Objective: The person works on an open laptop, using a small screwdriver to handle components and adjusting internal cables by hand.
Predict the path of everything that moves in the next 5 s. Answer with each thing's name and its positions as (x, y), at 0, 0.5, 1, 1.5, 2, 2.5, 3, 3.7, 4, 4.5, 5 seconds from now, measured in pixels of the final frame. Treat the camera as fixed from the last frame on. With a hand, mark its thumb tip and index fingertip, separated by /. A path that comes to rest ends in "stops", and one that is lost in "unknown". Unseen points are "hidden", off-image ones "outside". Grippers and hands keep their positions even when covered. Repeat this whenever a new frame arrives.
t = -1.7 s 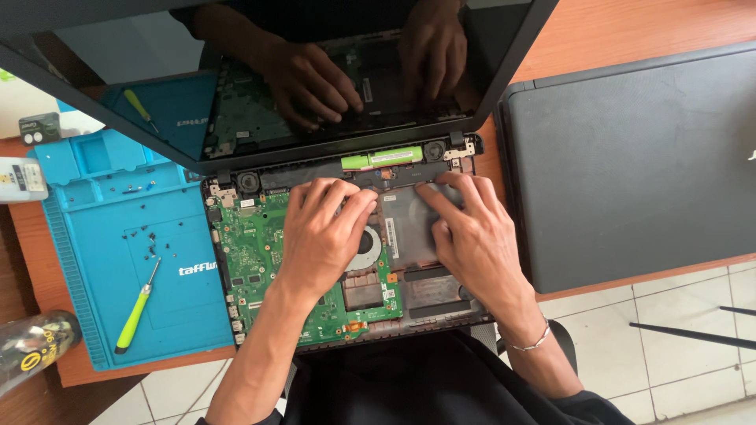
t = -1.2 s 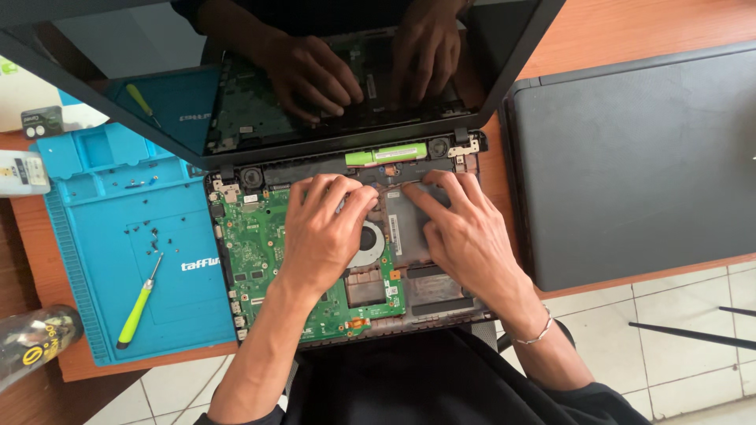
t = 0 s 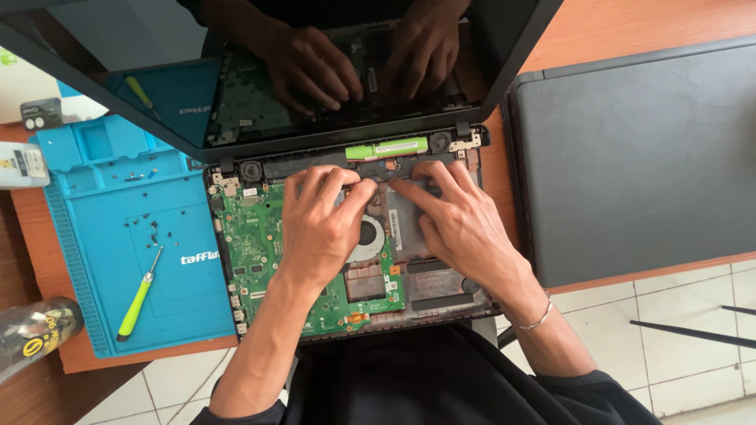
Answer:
thin black antenna cable: (385, 181) (387, 181) (385, 182) (387, 183) (385, 184) (385, 185) (384, 187) (380, 187) (380, 186) (378, 187) (380, 195)
left hand: (361, 197)/(370, 183) (378, 187)/(375, 180) (372, 193)/(370, 185) (374, 200)/(374, 192) (360, 209)/(372, 198) (370, 221)/(370, 214) (364, 240)/(374, 211) (355, 239)/(363, 210) (377, 245)/(365, 212) (388, 253)/(365, 211) (394, 252)/(365, 212)
right hand: (430, 215)/(395, 179) (428, 215)/(393, 179) (429, 215)/(393, 181) (431, 215)/(396, 179) (432, 214)/(397, 181) (431, 215)/(394, 180) (430, 215)/(395, 181) (429, 213)/(394, 182) (429, 214)/(393, 182) (426, 216)/(393, 183) (420, 224)/(380, 203)

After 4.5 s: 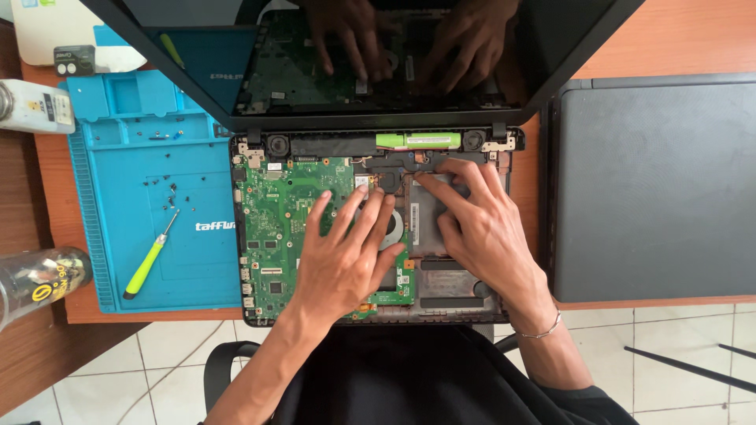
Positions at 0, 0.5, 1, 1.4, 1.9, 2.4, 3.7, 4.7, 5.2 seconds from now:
left hand: (405, 245)/(387, 200) (411, 245)/(387, 201) (394, 239)/(382, 203) (394, 241)/(386, 203) (398, 241)/(384, 202) (389, 238)/(380, 202) (400, 250)/(369, 221) (393, 247)/(382, 200) (409, 259)/(368, 220)
right hand: (450, 213)/(422, 175) (442, 221)/(405, 194) (446, 222)/(403, 195) (444, 222)/(403, 197) (441, 225)/(399, 200) (432, 233)/(400, 199) (438, 220)/(407, 193) (437, 222)/(404, 198) (435, 224)/(403, 201)

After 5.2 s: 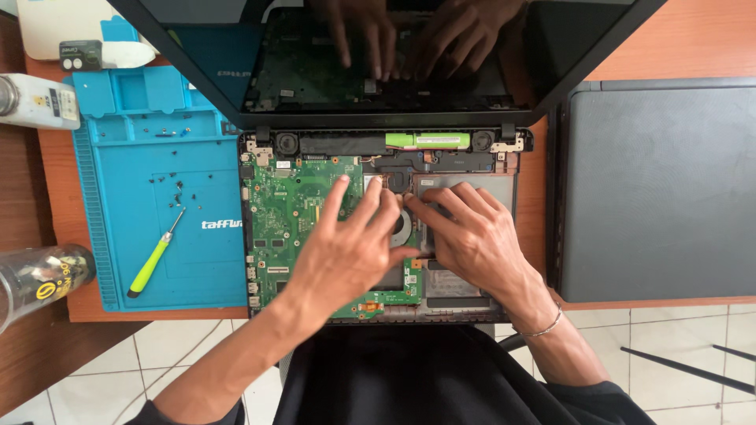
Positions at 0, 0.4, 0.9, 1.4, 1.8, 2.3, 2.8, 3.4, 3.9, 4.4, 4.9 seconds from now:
left hand: (416, 257)/(375, 218) (417, 247)/(390, 210) (389, 207)/(382, 198) (399, 198)/(385, 196) (397, 197)/(386, 196) (387, 193)/(380, 190) (383, 220)/(392, 192) (379, 209)/(387, 184) (374, 206)/(389, 177) (371, 200)/(381, 181) (362, 205)/(374, 183)

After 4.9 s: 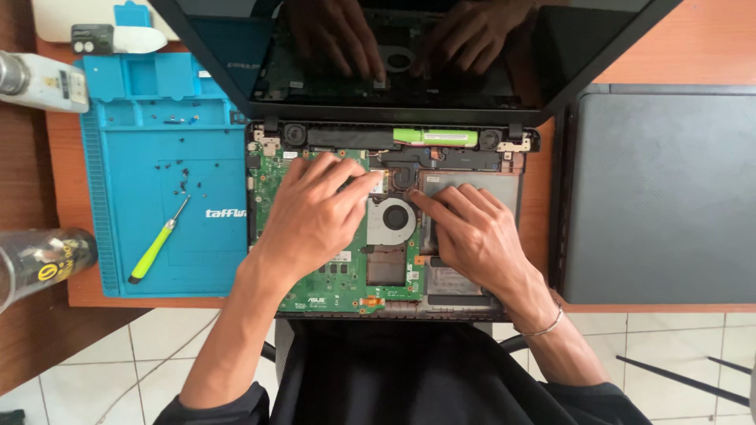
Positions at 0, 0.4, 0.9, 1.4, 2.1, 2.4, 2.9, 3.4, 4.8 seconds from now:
thin black antenna cable: (411, 189) (411, 189) (411, 189) (411, 190) (411, 192) (412, 191) (411, 190) (417, 179) (429, 174)
left hand: (364, 198)/(377, 176) (375, 193)/(388, 172) (373, 191)/(388, 175) (371, 188)/(376, 187) (353, 210)/(387, 188) (358, 204)/(387, 187) (358, 190)/(389, 179) (354, 199)/(387, 176) (369, 201)/(386, 175)
right hand: (446, 213)/(415, 190) (447, 214)/(415, 193) (447, 217)/(415, 193) (448, 220)/(415, 193) (448, 220)/(414, 194) (447, 221)/(415, 194) (448, 223)/(415, 196) (453, 217)/(426, 177) (487, 228)/(483, 176)

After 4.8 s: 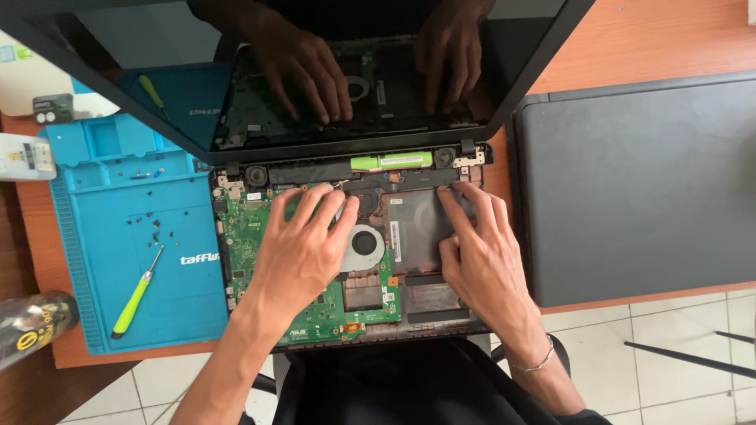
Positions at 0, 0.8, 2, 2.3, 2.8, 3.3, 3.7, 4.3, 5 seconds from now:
thin black antenna cable: (392, 194) (384, 195) (380, 201) (380, 202) (378, 205) (380, 205) (379, 207) (378, 211) (378, 219)
left hand: (339, 227)/(351, 199) (325, 221)/(349, 201) (324, 235)/(349, 202) (328, 241)/(349, 206) (328, 242)/(349, 204) (321, 256)/(349, 212) (325, 254)/(347, 209) (343, 273)/(339, 230) (195, 215)/(158, 191)
right hand: (456, 239)/(444, 189) (454, 228)/(441, 186) (412, 243)/(388, 204) (408, 243)/(387, 205) (407, 240)/(384, 205) (408, 233)/(384, 204) (406, 235)/(384, 206) (392, 245)/(383, 208) (484, 179)/(530, 129)

